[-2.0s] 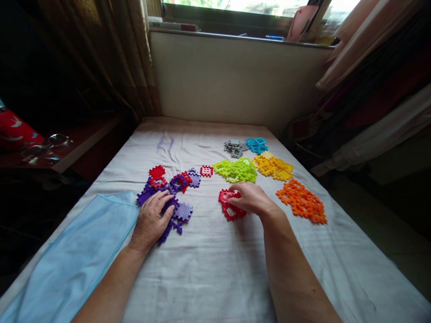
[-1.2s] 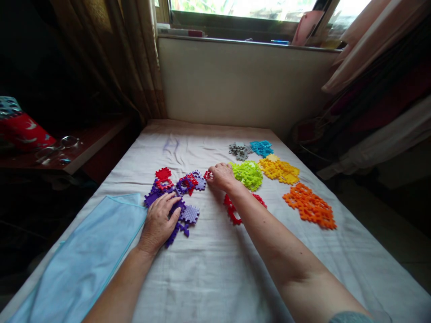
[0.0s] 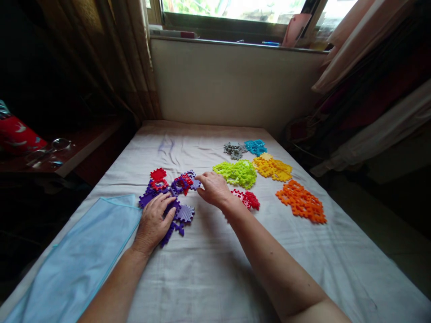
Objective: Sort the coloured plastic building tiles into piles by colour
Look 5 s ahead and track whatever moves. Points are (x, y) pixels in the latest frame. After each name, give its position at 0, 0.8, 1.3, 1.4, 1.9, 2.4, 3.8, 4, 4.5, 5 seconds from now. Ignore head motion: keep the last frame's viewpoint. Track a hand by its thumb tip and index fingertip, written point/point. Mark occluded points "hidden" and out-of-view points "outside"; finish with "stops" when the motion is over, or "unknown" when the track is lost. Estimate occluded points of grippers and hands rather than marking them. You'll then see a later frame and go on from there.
red open-frame tile: (186, 183) (189, 194) (238, 197) (237, 196) hidden hidden hidden hidden hidden hidden
red openwork tile: (159, 184) (159, 184) (159, 184) (159, 184) (159, 184) (159, 184) (158, 185) (159, 185) (224, 195) hidden
left hand: (174, 208)/(175, 198) (178, 210)/(175, 190) (178, 211)/(178, 196) (178, 210)/(178, 197) (178, 210)/(180, 202) (178, 211)/(181, 203) (148, 198)/(156, 199) (146, 197)/(155, 199) (150, 195)/(156, 194) (161, 176)/(158, 176)
right hand: (199, 188)/(196, 180) (197, 192)/(193, 190) (246, 196)/(240, 196) (245, 195)/(241, 195) (206, 184)/(203, 183) (186, 183)/(186, 182) (166, 187)/(161, 185) (164, 187)/(164, 188) (228, 199)/(226, 197) (244, 212)/(239, 212)

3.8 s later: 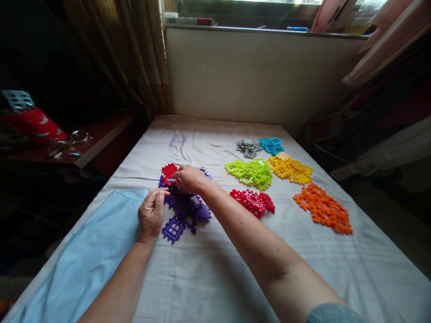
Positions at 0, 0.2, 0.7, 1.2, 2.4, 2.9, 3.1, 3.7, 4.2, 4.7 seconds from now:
red openwork tile: (170, 180) (170, 180) (238, 195) hidden hidden hidden hidden hidden hidden hidden
solid red square tile: (169, 170) (169, 170) (169, 170) (169, 167) (236, 201) hidden hidden hidden hidden hidden
pile of red tiles: (253, 203) (253, 203) (253, 203) (253, 203) (257, 206) (274, 206) (285, 205) (275, 209) (278, 208) (278, 208)
left hand: (161, 193)/(168, 195) (159, 192)/(166, 195) (162, 191)/(167, 190) (172, 172)/(168, 171) (243, 207)/(234, 186) (270, 213)/(256, 192) (280, 213)/(266, 191) (256, 226)/(252, 197) (194, 208)/(193, 190) (151, 153)/(162, 156)
right hand: (177, 183)/(172, 181) (175, 183)/(174, 183) (241, 200)/(239, 198) (259, 215)/(253, 214) (271, 205)/(268, 195) (280, 202)/(272, 194) (292, 200)/(283, 193) (298, 201)/(292, 194) (258, 196)/(250, 188) (204, 169)/(205, 165)

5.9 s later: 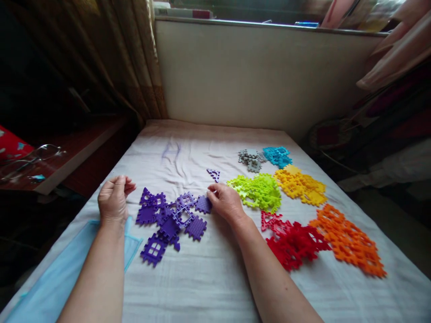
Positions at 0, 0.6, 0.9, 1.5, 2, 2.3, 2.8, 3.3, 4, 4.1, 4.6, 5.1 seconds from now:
solid purple square tile: (203, 205) (203, 200) (212, 178) (211, 178) (211, 178) hidden hidden hidden hidden hidden hidden hidden
purple lattice tile: (187, 201) (187, 201) (187, 201) (187, 201) (187, 201) (206, 179) (206, 183) (207, 183) hidden hidden hidden hidden
purple square frame tile: (182, 215) (182, 215) (182, 215) (182, 215) (182, 215) (182, 215) (182, 215) (184, 215) (213, 188) (214, 189) stops
left hand: (126, 177)/(126, 179) (139, 180)/(140, 180) unknown
right hand: (209, 191)/(207, 190) (207, 198)/(206, 194) (216, 181)/(216, 173) (200, 196)/(196, 190) (189, 211)/(183, 197) (204, 188)/(207, 178) (200, 189)/(202, 187) (179, 228)/(178, 210) (215, 190)/(212, 180) (215, 189)/(211, 182) (210, 188)/(207, 184) (318, 220)/(310, 213)

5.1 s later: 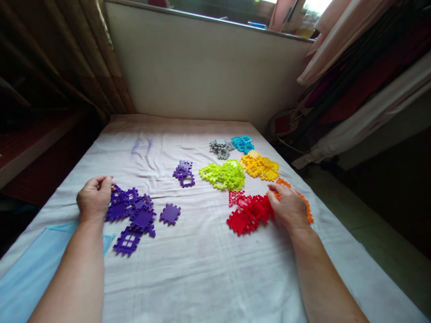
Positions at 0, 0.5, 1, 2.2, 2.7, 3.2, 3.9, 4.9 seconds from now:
pile of red tiles: (249, 213) (248, 213) (243, 218) (256, 212) (259, 217) stops
solid purple square tile: (170, 214) (170, 214) (170, 214) (170, 214) (170, 214) (182, 180) (187, 180) hidden
solid purple square tile: (142, 218) (142, 218) (142, 218) (142, 218) (142, 218) (142, 218) (142, 218) (178, 177)
right hand: (269, 191)/(265, 187) (269, 201)/(267, 196) (250, 205)/(248, 193) (233, 225)/(234, 212) (192, 214)/(192, 201) (179, 191)/(179, 179) (161, 196)/(163, 190) (176, 186)/(178, 176)

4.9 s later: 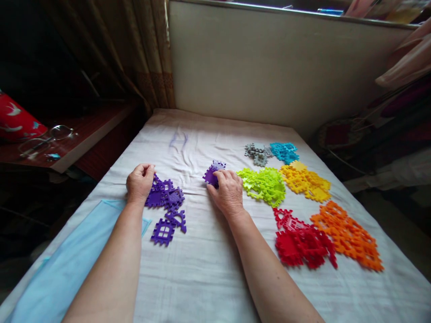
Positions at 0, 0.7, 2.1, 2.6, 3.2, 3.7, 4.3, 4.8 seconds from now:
purple openwork tile: (175, 196) (177, 197) (218, 172) hidden hidden hidden hidden hidden
solid purple square tile: hidden hidden (173, 201) (176, 198) (217, 174) stops
solid purple tile: (156, 198) (156, 198) (156, 198) (156, 198) (156, 198) (164, 197) (179, 200) (184, 199)
small purple window tile: hidden hidden hidden hidden (164, 186) (166, 184) (180, 189) (180, 189)
left hand: (153, 166)/(153, 168) (153, 166)/(153, 168) (153, 166)/(154, 168) (155, 166)/(155, 168) (155, 166)/(155, 168) (161, 164)/(162, 165) (139, 160)/(152, 161) (140, 160)/(149, 160)
right hand: (209, 185)/(212, 175) (179, 208)/(175, 198) (171, 208)/(177, 198) (178, 205)/(184, 198) (222, 172)/(220, 172) (217, 177)/(216, 182) (183, 196)/(191, 185) (192, 193)/(194, 188)

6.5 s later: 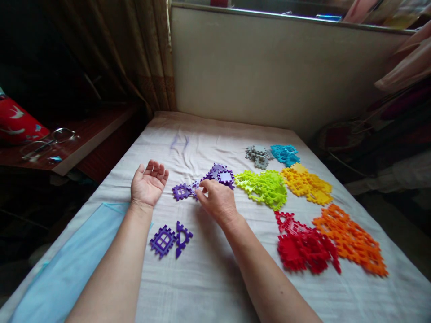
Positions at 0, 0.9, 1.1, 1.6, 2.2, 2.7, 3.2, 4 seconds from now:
small spiky purple tile: (195, 188) (219, 174) (218, 174) (218, 174) (218, 174) (218, 174) (218, 174) hidden
small purple window tile: (181, 191) (181, 191) (181, 191) (181, 193) (203, 184) stops
purple triangular arch tile: (182, 237) (182, 237) (182, 237) (182, 237) (182, 237) (179, 238) (193, 214) (207, 188)
right hand: (199, 189)/(200, 189) (225, 177)/(227, 176) (220, 175)/(222, 176) (183, 201)/(184, 196) (201, 188)/(203, 186) (175, 258)/(178, 226) (190, 222)/(199, 205) (196, 199)/(203, 193)

